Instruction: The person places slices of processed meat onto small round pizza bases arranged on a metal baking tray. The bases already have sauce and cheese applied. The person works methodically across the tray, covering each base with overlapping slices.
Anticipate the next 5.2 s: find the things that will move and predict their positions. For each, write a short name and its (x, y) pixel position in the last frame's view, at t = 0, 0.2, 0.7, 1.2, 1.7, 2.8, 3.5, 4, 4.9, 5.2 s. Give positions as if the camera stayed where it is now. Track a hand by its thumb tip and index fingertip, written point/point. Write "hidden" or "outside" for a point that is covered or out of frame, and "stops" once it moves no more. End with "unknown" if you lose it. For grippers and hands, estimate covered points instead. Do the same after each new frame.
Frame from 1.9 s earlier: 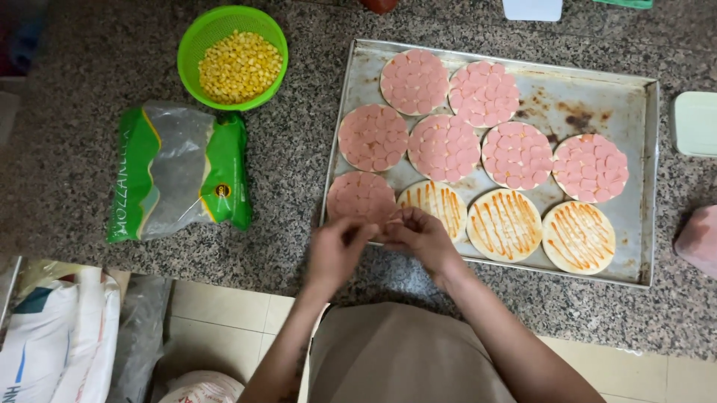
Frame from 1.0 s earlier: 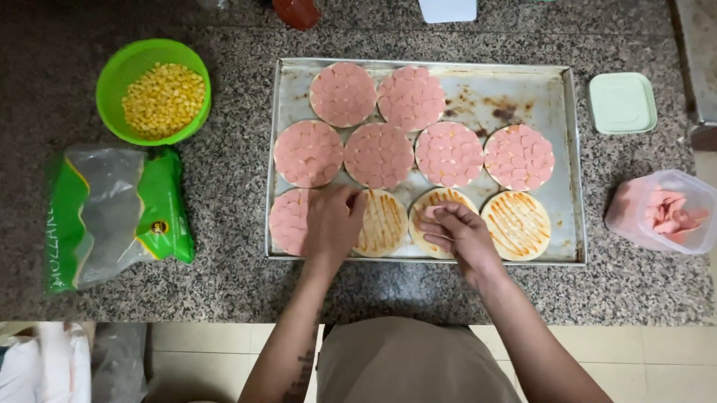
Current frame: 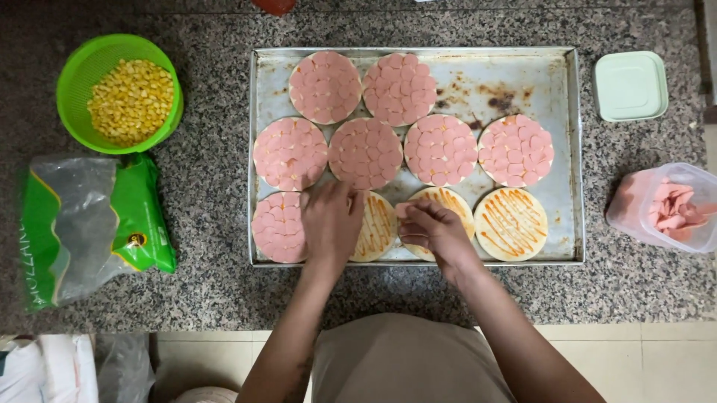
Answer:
pink meat slice: (403, 209) (386, 215) (342, 218) hidden hidden (366, 206) stops
handful of pink meat slices: hidden hidden hidden hidden hidden (665, 203) (715, 208) outside (419, 240) (398, 243)
left hand: (362, 195)/(356, 200) (382, 206)/(381, 208) (361, 217)/(358, 218) (361, 205)/(357, 218) (358, 200)/(354, 218) (506, 271)/(494, 279) (525, 262)/(515, 264) (518, 254)/(511, 257) (406, 242)/(407, 236) (362, 242)/(361, 238)
right hand: (407, 209)/(403, 208) (392, 214)/(388, 213) (388, 216)/(382, 216) (399, 217)/(389, 218) (408, 216)/(398, 216) (653, 224)/(645, 203) (703, 207)/(694, 191) outside (418, 235)/(411, 230) (398, 241)/(391, 238)

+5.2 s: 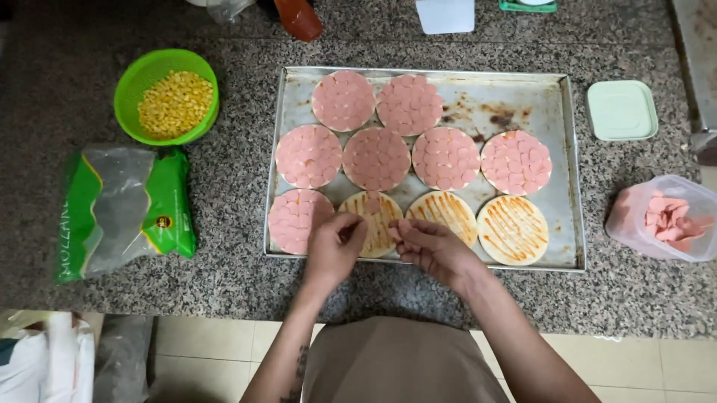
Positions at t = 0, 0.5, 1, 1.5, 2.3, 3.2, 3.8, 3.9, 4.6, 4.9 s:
handful of pink meat slices: (401, 231) (421, 223) (417, 220) (395, 225) (409, 228) (395, 232) (411, 229) (407, 230) (392, 249) (406, 239)
left hand: (367, 227)/(367, 224) (375, 218)/(372, 224) (367, 208)/(364, 215) (384, 213)/(388, 219) (370, 228)/(362, 239) (384, 227)/(378, 233) (370, 242)/(365, 246) (371, 241)/(364, 246) (386, 242)/(380, 245) (355, 243)/(347, 251)
right hand: (402, 227)/(395, 226) (419, 221)/(418, 219) (415, 218)/(417, 219) (393, 222)/(393, 221) (404, 221)/(401, 224) (398, 218)/(393, 226) (407, 226)/(407, 223) (405, 228)/(404, 224) (391, 243)/(388, 242) (405, 232)/(399, 232)

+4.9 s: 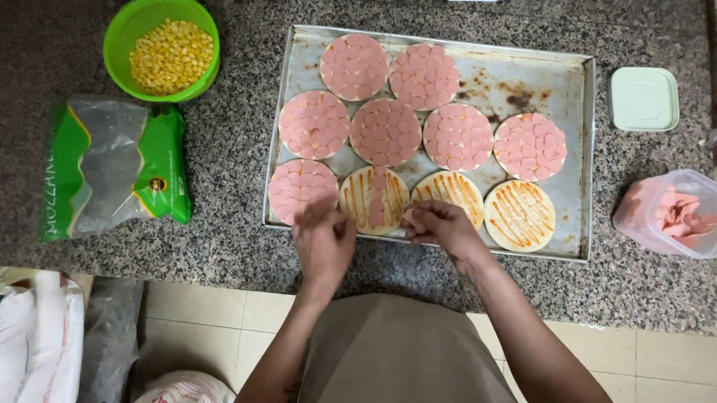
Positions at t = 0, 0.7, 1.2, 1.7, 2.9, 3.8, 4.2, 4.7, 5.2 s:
handful of pink meat slices: (412, 219) (408, 220) (392, 213) (404, 189) (396, 189) (389, 186) (387, 200) stops
left hand: (359, 220)/(350, 228) (367, 221)/(365, 234) (386, 204)/(381, 203) (366, 175)/(361, 179) (352, 179)/(348, 184) (365, 172)/(361, 177) (375, 177)/(378, 172) (336, 185)/(336, 187) (348, 186)/(337, 190)
right hand: (412, 212)/(404, 212) (405, 214)/(400, 211) (391, 209)/(387, 204) (402, 188)/(396, 176) (399, 179)/(390, 183) (390, 183)/(383, 182) (380, 180)/(373, 191) (383, 184)/(377, 190) (385, 187)/(379, 191)

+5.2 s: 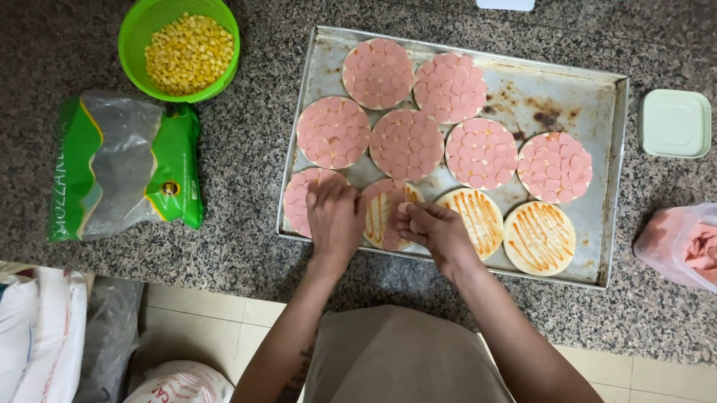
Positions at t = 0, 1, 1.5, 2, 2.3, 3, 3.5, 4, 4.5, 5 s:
handful of pink meat slices: (411, 218) (411, 224) (413, 226) (392, 232) (385, 241) (400, 232) (399, 232) (390, 241) (403, 234) (406, 234)
left hand: (367, 199)/(356, 203) (354, 205)/(351, 211) (363, 208)/(356, 209) (363, 218)/(359, 219) (377, 233)/(372, 228) (362, 225)/(364, 215) (359, 220)/(363, 216) (379, 229)/(374, 227) (365, 219)/(359, 220) (370, 217)/(363, 220)
right hand: (408, 205)/(401, 209) (406, 206)/(398, 213) (409, 205)/(401, 212) (389, 219)/(379, 224) (376, 230)/(371, 231) (395, 221)/(390, 223) (395, 221)/(387, 224) (386, 235)/(375, 229) (399, 230)/(393, 216) (406, 220)/(394, 219)

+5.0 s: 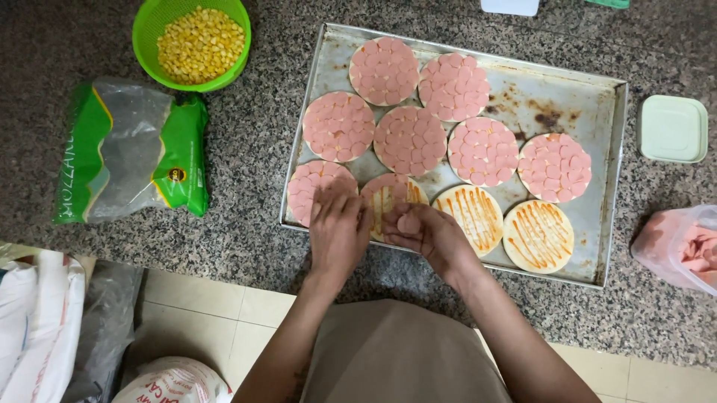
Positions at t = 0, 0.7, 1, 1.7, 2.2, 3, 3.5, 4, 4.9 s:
handful of pink meat slices: (408, 224) (397, 222) (393, 223) (412, 222) (403, 230) (420, 229) (418, 224) (405, 216) (407, 218)
left hand: (373, 206)/(366, 209) (391, 216)/(383, 217) (386, 220)/(380, 215) (378, 222)/(375, 223) (379, 222)/(368, 227) (382, 231)/(378, 237) (381, 226)/(373, 235) (407, 213)/(406, 205) (401, 215)/(403, 209)
right hand: (408, 210)/(396, 209) (400, 206)/(393, 210) (392, 216)/(390, 214) (413, 213)/(410, 214) (401, 224)/(396, 218) (418, 223)/(415, 213) (413, 218)/(410, 212) (411, 206)/(401, 211) (406, 205)/(398, 213)

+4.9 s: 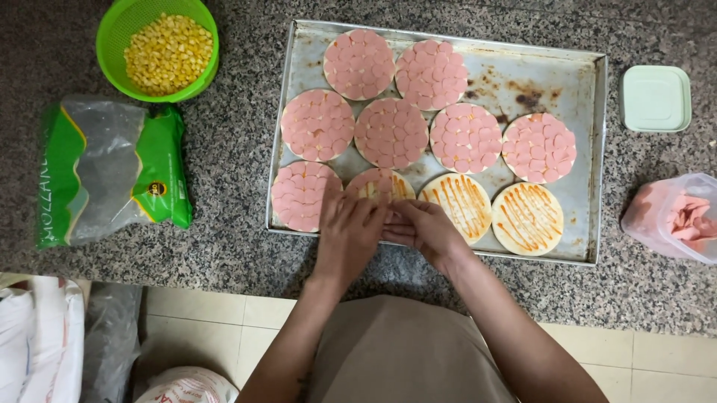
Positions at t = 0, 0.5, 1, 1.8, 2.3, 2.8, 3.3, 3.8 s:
handful of pink meat slices: (392, 214) (405, 204) (411, 200) (390, 210) (398, 205) (404, 208) (397, 207) (422, 190)
left hand: (385, 212)/(386, 206) (360, 194)/(360, 193) (376, 176)/(368, 181) (389, 200)/(385, 201) (376, 202)/(374, 203) (370, 195)/(364, 196) (392, 193)/(385, 196) (387, 162)/(386, 164)
right hand: (390, 201)/(383, 209) (401, 197)/(403, 200) (407, 193)/(408, 196) (391, 205)/(386, 204) (405, 200)/(396, 195) (404, 202)/(401, 201) (396, 202)/(395, 200) (424, 187)/(418, 183)

